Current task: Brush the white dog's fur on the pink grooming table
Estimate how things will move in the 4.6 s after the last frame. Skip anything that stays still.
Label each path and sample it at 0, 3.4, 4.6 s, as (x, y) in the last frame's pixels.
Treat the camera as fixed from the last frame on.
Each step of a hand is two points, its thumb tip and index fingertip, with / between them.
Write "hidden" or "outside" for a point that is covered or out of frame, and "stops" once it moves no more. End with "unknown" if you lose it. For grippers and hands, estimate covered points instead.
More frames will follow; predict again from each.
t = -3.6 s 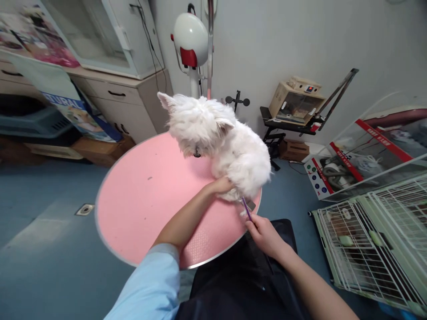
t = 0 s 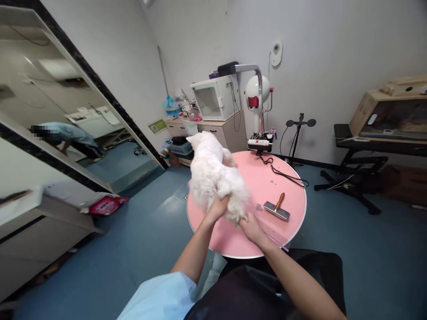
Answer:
wooden-handled slicker brush: (278, 208) (240, 174) (225, 182)
white fluffy dog: (213, 173) hidden (204, 172)
right hand: (235, 218)/(232, 215) (229, 184)/(231, 187) (224, 190)/(226, 192)

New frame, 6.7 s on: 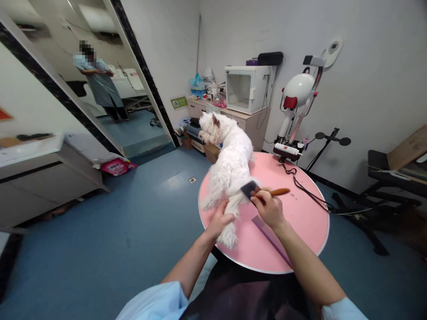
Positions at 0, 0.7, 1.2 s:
wooden-handled slicker brush: (261, 192) (249, 197) (257, 194)
left hand: (233, 218)/(235, 201) (227, 216)/(225, 214) (229, 217)/(226, 215)

